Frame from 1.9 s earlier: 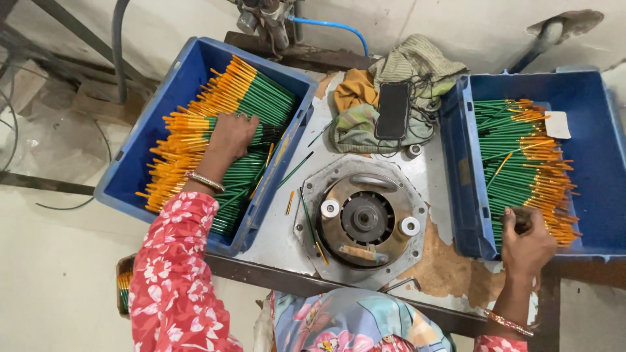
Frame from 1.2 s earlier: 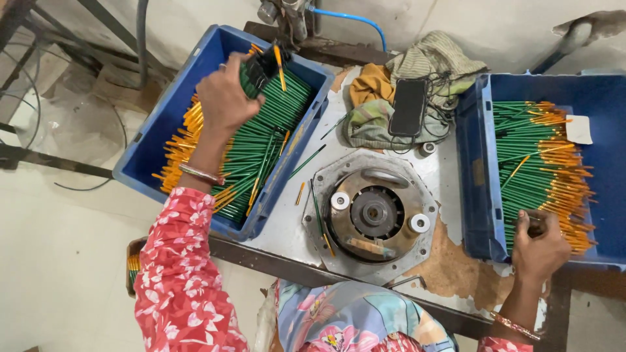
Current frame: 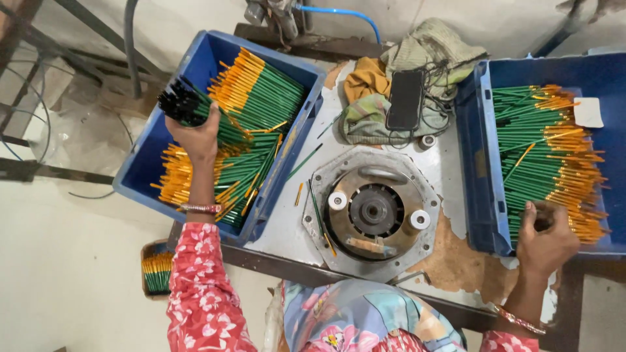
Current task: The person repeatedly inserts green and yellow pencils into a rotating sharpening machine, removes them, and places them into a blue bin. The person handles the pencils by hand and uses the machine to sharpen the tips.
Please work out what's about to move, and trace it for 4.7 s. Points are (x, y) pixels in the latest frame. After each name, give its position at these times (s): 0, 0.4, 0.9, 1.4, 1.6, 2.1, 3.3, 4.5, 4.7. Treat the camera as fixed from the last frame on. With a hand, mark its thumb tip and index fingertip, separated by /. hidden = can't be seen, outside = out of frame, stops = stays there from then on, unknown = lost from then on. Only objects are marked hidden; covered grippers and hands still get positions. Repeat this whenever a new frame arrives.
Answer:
large bundle of green and yellow brushes: (207, 117) (167, 137) (224, 211) (253, 214) (275, 221) (335, 259) (299, 297) (322, 262) (320, 276)
small bunch of green and yellow brushes: hidden hidden hidden hidden hidden hidden hidden (425, 190) (422, 213)
left hand: (214, 104)/(183, 95) (136, 123)/(141, 122) (178, 189)/(186, 176) (218, 193)/(221, 185) (254, 197)/(246, 182) (341, 243)/(339, 222) (308, 298)/(306, 264) (328, 240)/(323, 223) (323, 255)/(321, 241)
right hand: (530, 213)/(536, 218) (528, 208)/(533, 214) (386, 229)/(386, 216) (331, 247)/(329, 240) (321, 237)/(310, 225) (341, 236)/(343, 218) (240, 237)/(240, 220) (428, 189)/(431, 184) (432, 211)/(432, 212)

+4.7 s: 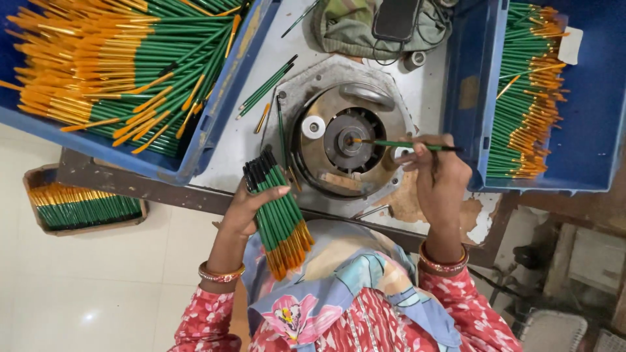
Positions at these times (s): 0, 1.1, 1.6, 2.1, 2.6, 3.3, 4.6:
small bunch of green and yellow brushes: (406, 145) (401, 166) (438, 167) (371, 144) (365, 179) (370, 143) (365, 151)
left hand: (282, 190)/(278, 172) (304, 196)/(292, 169) (277, 181)/(278, 168) (288, 191)/(284, 174) (309, 205)/(297, 177) (284, 192)/(279, 171) (286, 188)/(280, 173)
right hand: (420, 144)/(416, 144) (366, 158)/(362, 150) (420, 149)/(424, 150) (362, 147)/(369, 138) (356, 177)/(360, 168) (365, 150)/(370, 137) (370, 155)/(374, 136)

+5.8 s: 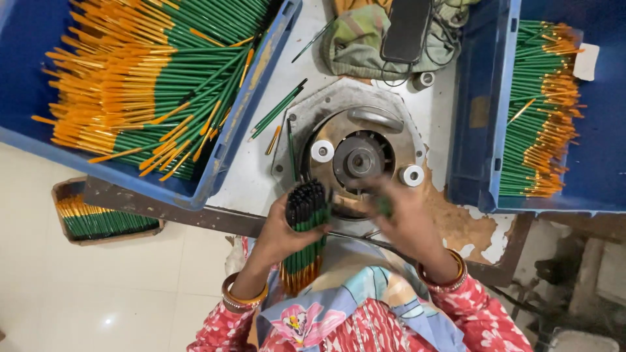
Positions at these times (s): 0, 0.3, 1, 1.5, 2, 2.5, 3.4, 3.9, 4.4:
large bundle of green and yellow brushes: (304, 235) (291, 222) (286, 228) (303, 228) (291, 231) (292, 230) (289, 235) (290, 225) (301, 225)
small bunch of green and yellow brushes: (381, 203) (447, 173) (375, 164) (349, 207) (378, 167) (374, 162) (377, 171) stops
left hand: (329, 229)/(321, 194) (309, 207)/(302, 192) (296, 200)/(291, 191) (325, 222)/(318, 194) (302, 203)/(296, 191) (302, 206)/(295, 189) (298, 206)/(294, 192) (301, 204)/(296, 191) (321, 214)/(312, 189)
right hand: (372, 193)/(370, 182) (413, 168)/(415, 166) (373, 169)/(377, 153) (358, 210)/(353, 190) (382, 175)/(383, 153) (371, 168)/(377, 152) (382, 176)/(388, 156) (374, 170)/(377, 153) (379, 173)/(380, 157)

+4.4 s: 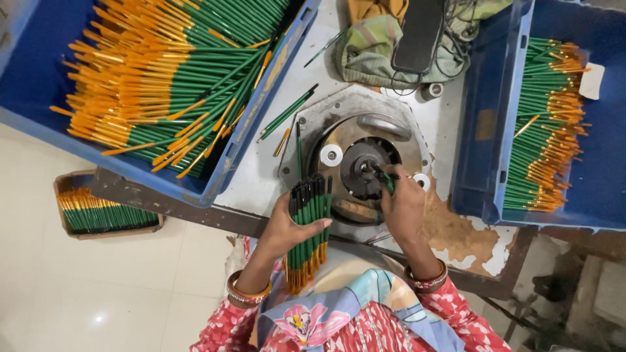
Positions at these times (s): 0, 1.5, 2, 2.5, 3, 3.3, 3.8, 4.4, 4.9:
large bundle of green and yellow brushes: (307, 233) (291, 248) (284, 246) (264, 259) (293, 251) (293, 252) (266, 210) (287, 253) (290, 254)
small bunch of green and yellow brushes: (385, 180) (323, 218) (471, 177) (405, 202) (331, 221) (400, 200) (370, 173) (332, 209) (423, 176)
left hand: (327, 223)/(319, 197) (306, 232)/(302, 205) (299, 232)/(291, 210) (283, 239)/(282, 215) (317, 243)/(310, 211) (318, 250)/(315, 222) (274, 187)/(267, 175) (307, 253)/(305, 227) (309, 245)/(306, 217)
right hand: (386, 186)/(388, 169) (318, 223)/(321, 202) (431, 176)/(432, 172) (383, 198)/(397, 188) (317, 234)/(320, 215) (375, 206)/(375, 197) (353, 175)/(370, 155) (312, 224)/(325, 200) (394, 175)/(391, 176)

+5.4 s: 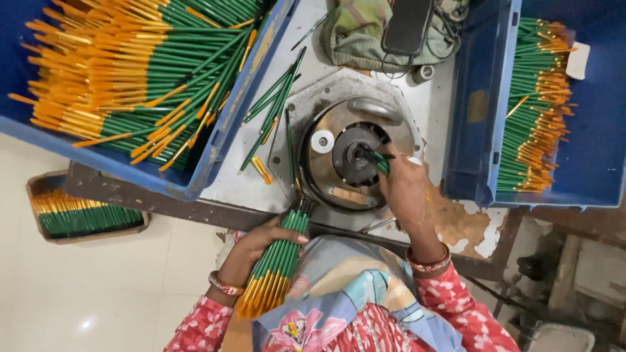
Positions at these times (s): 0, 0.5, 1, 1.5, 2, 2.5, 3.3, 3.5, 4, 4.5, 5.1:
large bundle of green and yellow brushes: (277, 260) (277, 228) (298, 222) (281, 232) (283, 221) (298, 228) (281, 224) (286, 230) (290, 232) (308, 234) (311, 240)
small bunch of green and yellow brushes: (379, 162) (380, 163) (358, 207) (384, 163) (379, 160) (378, 162) (464, 173) (399, 168) (379, 166) (397, 184) (378, 188)
left hand: (300, 238)/(302, 222) (283, 201)/(279, 192) (321, 223)/(312, 196) (291, 207)/(288, 195) (295, 206)/(290, 198) (318, 222)/(311, 207) (295, 206)/(290, 196) (295, 208)/(290, 193) (305, 213)/(298, 192) (325, 226)/(321, 203) (337, 239)/(333, 205)
right hand: (383, 171)/(386, 150) (375, 169)/(382, 150) (362, 209)/(360, 184) (383, 167)/(389, 148) (375, 169)/(381, 151) (379, 172)/(380, 152) (438, 168)/(449, 164) (399, 177)/(408, 163) (376, 172)/(381, 153) (377, 179)/(380, 189) (378, 172)/(364, 163)

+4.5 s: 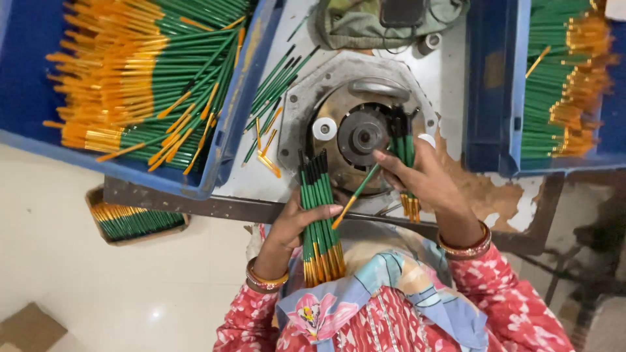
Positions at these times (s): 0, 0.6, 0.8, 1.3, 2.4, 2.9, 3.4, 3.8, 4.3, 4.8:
large bundle of green and yellow brushes: (319, 217) (320, 222) (320, 222) (322, 221) (329, 223) (291, 211) (273, 189) (289, 180) (280, 173) (273, 168)
small bunch of green and yellow brushes: (405, 161) (381, 167) (384, 166) (385, 165) (388, 166) (417, 162) (537, 168) hidden hidden hidden
left hand: (335, 209)/(331, 187) (345, 220)/(340, 187) (343, 220)/(334, 187) (346, 218)/(336, 186) (355, 224)/(349, 198) (302, 193)/(296, 174) (275, 176)/(281, 167) (293, 186)/(301, 163) unknown
right hand: (383, 158)/(388, 168) (380, 150)/(367, 142) (381, 150)/(368, 141) (377, 151)/(371, 145) (383, 149)/(373, 139) (418, 146)/(411, 133) (533, 145)/(540, 135) outside outside outside

